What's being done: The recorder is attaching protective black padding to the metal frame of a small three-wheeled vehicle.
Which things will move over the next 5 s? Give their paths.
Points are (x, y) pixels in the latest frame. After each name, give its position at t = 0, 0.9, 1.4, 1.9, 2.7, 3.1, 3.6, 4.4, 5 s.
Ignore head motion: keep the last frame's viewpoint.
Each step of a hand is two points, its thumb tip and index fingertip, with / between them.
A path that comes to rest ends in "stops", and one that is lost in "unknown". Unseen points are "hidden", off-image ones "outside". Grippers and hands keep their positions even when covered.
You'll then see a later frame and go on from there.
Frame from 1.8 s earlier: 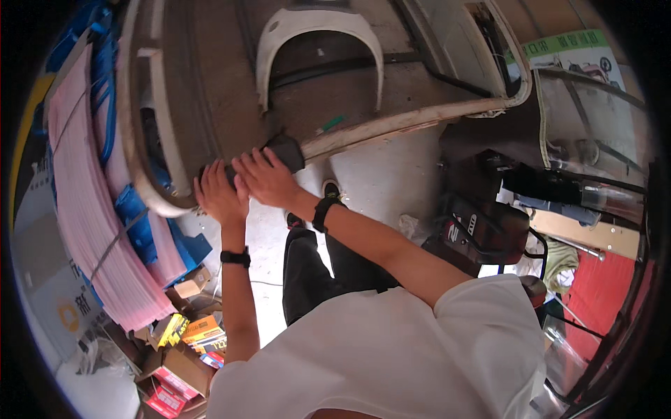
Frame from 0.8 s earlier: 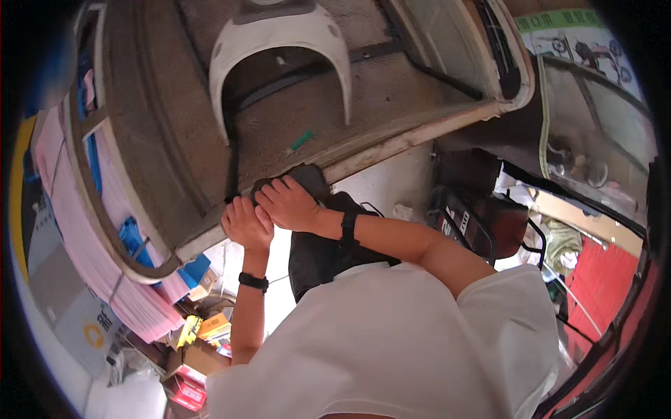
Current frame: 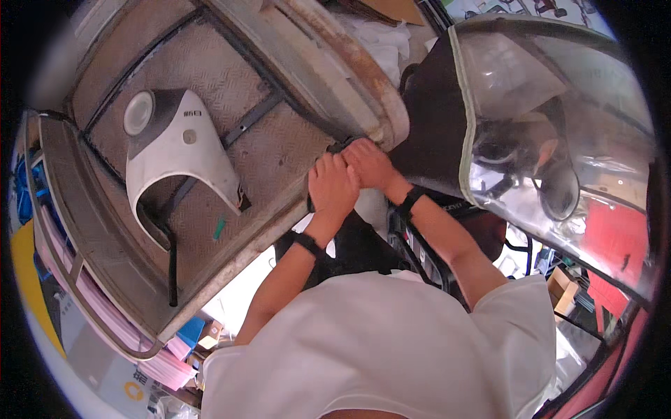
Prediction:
dark grey cloth pad: (340, 150) (341, 154) (288, 213) (201, 287) (208, 284) (175, 312) (179, 323) (133, 355) (158, 318)
left hand: (352, 167)/(339, 166) (356, 169)/(337, 161) (292, 235)/(265, 219) (206, 299)/(190, 286) (211, 295)/(190, 286) (187, 326)/(170, 318) (197, 335)/(187, 328) (129, 356)/(117, 352) (168, 341)/(161, 329)
right hand: (344, 171)/(345, 158) (348, 173)/(346, 152) (287, 228)/(275, 206) (208, 295)/(193, 284) (218, 285)/(199, 278) (185, 320)/(168, 314) (178, 322)/(168, 319) (137, 351)/(125, 344) (176, 331)/(166, 320)

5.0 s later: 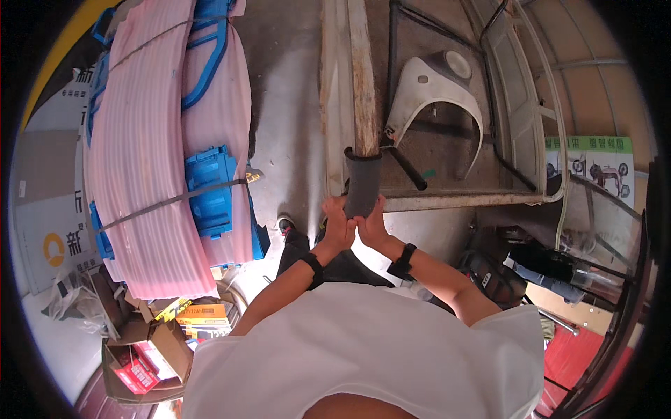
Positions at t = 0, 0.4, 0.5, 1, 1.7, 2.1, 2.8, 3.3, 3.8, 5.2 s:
dark grey cloth pad: (363, 183) (361, 143) (360, 122) (357, 53) (361, 161) (359, 167) (360, 163) (356, 106) (363, 85) (354, 42)
left hand: (357, 217)/(347, 198) (361, 168)/(355, 159) (358, 139)/(354, 149) (352, 68)/(349, 80) (355, 199)/(347, 182) (359, 144)/(353, 154) (371, 133)/(363, 132) (368, 55)/(360, 69) (364, 62)/(355, 90) (343, 22)/(337, 13)
right hand: (353, 216)/(358, 195) (367, 161)/(359, 160) (365, 135)/(353, 149) (359, 68)/(346, 82) (359, 197)/(362, 177) (366, 169)/(360, 163) (375, 143)/(373, 154) (367, 62)/(366, 82) (372, 69)/(377, 82) (389, 31)/(379, 41)

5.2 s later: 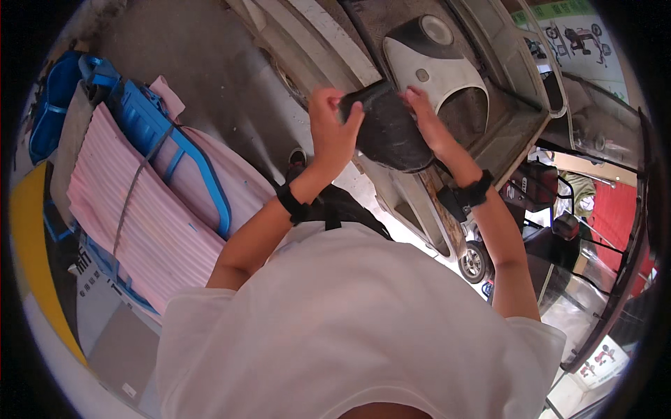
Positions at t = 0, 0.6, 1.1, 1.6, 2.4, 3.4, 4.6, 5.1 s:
dark grey cloth pad: (388, 130) (400, 127) (403, 127) (395, 128) (401, 132) (400, 134) (383, 224) (385, 240)
left hand: (363, 112)/(346, 99) (357, 102)/(385, 97) (366, 119)/(379, 102) (373, 142)/(363, 104) (394, 162)/(386, 111) (390, 174)/(380, 141) (362, 224)/(367, 213) (361, 228)/(367, 221)
right hand: (411, 93)/(397, 99) (384, 98)/(362, 113) (389, 97)/(369, 112) (400, 110)/(391, 127) (419, 94)/(410, 132) (393, 75)/(373, 107) (379, 252)/(397, 231) (365, 271)/(393, 258)

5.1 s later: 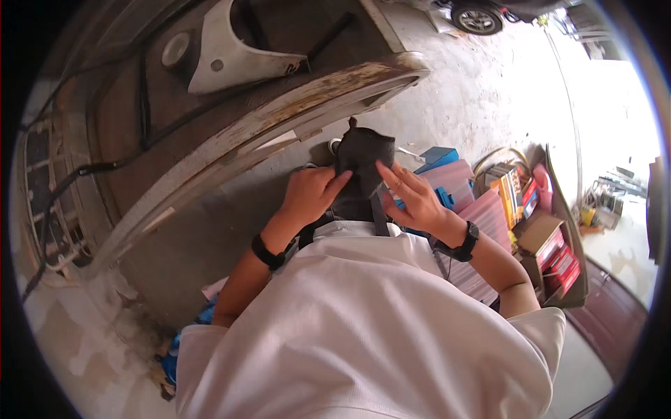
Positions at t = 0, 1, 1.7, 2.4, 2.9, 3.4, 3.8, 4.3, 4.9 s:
dark grey cloth pad: (364, 157) hidden hidden (373, 83) (355, 92) (314, 110) (338, 95) (369, 73) (378, 68)
left hand: (344, 179)/(342, 167) (318, 122)/(312, 111) (282, 161)/(258, 142) (407, 128)/(398, 88) (376, 116)/(347, 90) (317, 129)/(295, 113) (338, 113)/(334, 104) (395, 94)/(385, 72) (416, 95)/(394, 68)
right hand: (390, 196)/(379, 164) (321, 121)/(317, 100) (273, 157)/(264, 146) (392, 107)/(380, 81) (403, 133)/(393, 124) (318, 124)/(315, 96) (361, 118)/(347, 95) (400, 122)/(389, 100) (421, 98)/(408, 97)

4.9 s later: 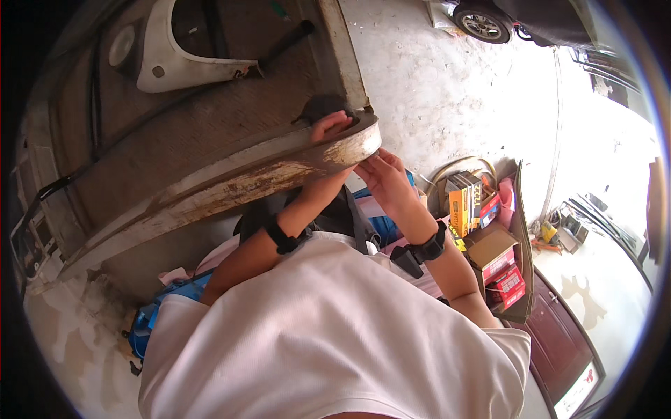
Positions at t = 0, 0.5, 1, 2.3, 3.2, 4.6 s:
dark grey cloth pad: (327, 109) (332, 113) (316, 125) (207, 238) (145, 215) hidden
left hand: (363, 154)/(344, 116) (362, 157)/(347, 109) (310, 183)/(306, 128) (195, 249)/(186, 206) (146, 205)/(130, 189) (122, 243)/(101, 234)
right hand: (371, 152)/(357, 147) (383, 149)/(371, 139) (326, 181)/(319, 160) (235, 241)/(221, 234) (163, 232)/(149, 225) (115, 238)/(102, 231)

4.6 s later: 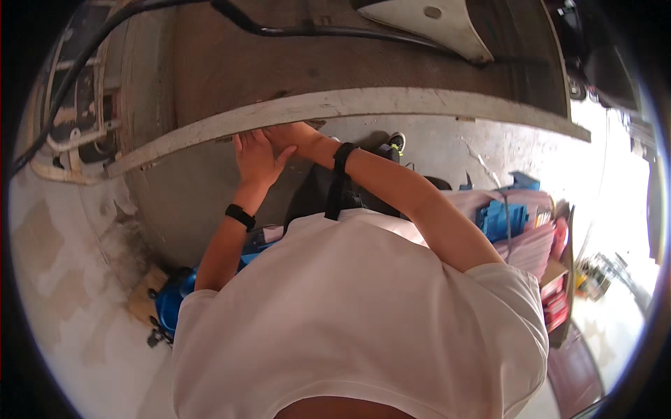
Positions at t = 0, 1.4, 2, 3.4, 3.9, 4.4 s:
dark grey cloth pad: hidden hidden hidden (409, 116) (418, 125) (449, 123)
left hand: (292, 147)/(258, 122) (261, 139)/(245, 116) (414, 120)/(419, 97) (401, 136)/(396, 102) (421, 106)/(426, 90) (446, 115)/(448, 110)
right hand: (272, 139)/(256, 121) (258, 131)/(254, 123) (432, 109)/(432, 99) (414, 114)/(412, 101) (438, 125)/(426, 123) (457, 114)/(451, 114)

